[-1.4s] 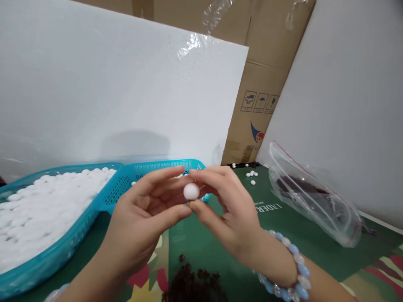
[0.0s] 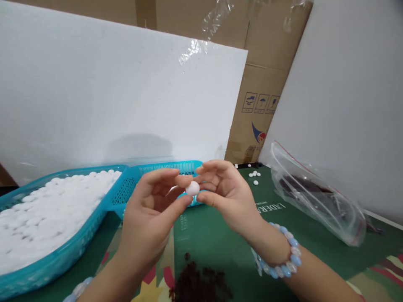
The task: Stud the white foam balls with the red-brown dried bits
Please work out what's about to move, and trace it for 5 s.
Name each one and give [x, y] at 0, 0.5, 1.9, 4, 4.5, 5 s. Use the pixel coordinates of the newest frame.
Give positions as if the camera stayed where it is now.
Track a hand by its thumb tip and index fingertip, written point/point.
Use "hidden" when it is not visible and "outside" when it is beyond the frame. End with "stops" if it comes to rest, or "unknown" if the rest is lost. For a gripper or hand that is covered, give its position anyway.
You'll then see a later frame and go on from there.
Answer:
right hand: [194, 198]/[207, 170] [195, 202]/[204, 175] [196, 176]/[190, 179] outside unknown

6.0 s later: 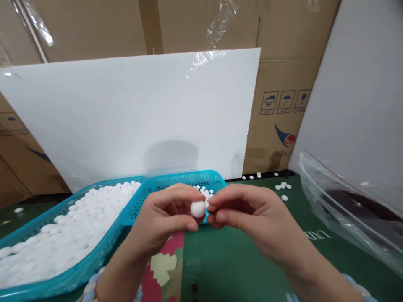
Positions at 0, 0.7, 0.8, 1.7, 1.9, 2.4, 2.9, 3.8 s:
white foam ball: [198, 209] [196, 209] [195, 213] [196, 222] [198, 223] [201, 223] [201, 224] [206, 224]
left hand: [202, 220]/[202, 198] [203, 220]/[198, 208] [204, 225]/[197, 211] [203, 234]/[199, 226] [205, 232]/[200, 231] [208, 235]/[199, 235] [208, 230]/[198, 233] [207, 228]/[201, 243]
right hand: [212, 221]/[214, 209] [208, 222]/[220, 191] [209, 224]/[221, 192] [204, 242]/[214, 200] [204, 237]/[214, 199] [204, 228]/[222, 206] [201, 227]/[222, 210] [208, 221]/[204, 227]

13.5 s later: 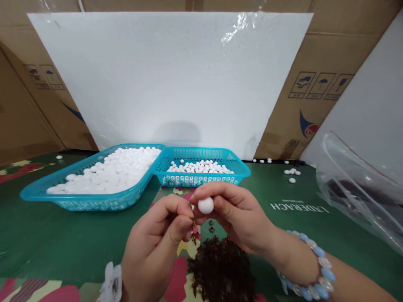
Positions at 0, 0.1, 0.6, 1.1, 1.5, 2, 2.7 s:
white foam ball: [206, 205] [205, 204] [204, 204] [205, 205] [204, 208] [206, 215] [205, 228]
red-brown dried bit: [193, 221] [194, 219] [194, 218] [196, 220] [196, 223] [196, 230] hidden
left hand: [190, 212]/[193, 222] [191, 213]/[194, 223] [189, 213]/[192, 225] [191, 213]/[192, 230] [190, 214]/[193, 227] [188, 226]/[195, 234] [190, 245]/[192, 253]
right hand: [210, 200]/[199, 196] [210, 200]/[199, 199] [208, 201]/[198, 200] [208, 200]/[198, 199] [202, 205]/[192, 206] [212, 211]/[191, 220] [213, 227]/[187, 242]

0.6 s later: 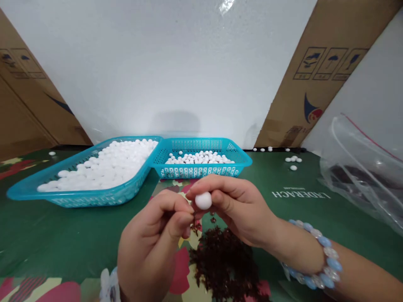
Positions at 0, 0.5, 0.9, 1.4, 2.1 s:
white foam ball: [203, 200] [205, 201] [204, 204] [206, 213] hidden
red-brown dried bit: [193, 214] [195, 217] [195, 220] [195, 228] hidden
left hand: [188, 210]/[192, 222] [190, 210]/[192, 227] [188, 210]/[192, 225] [187, 224]/[194, 234] [189, 247]/[192, 255]
right hand: [209, 196]/[196, 195] [209, 195]/[196, 194] [202, 200]/[190, 203] [214, 209]/[189, 220] unknown

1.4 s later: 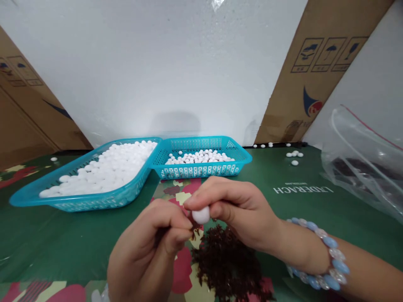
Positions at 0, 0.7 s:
left hand: [185, 225]/[191, 234] [186, 248]/[189, 256]

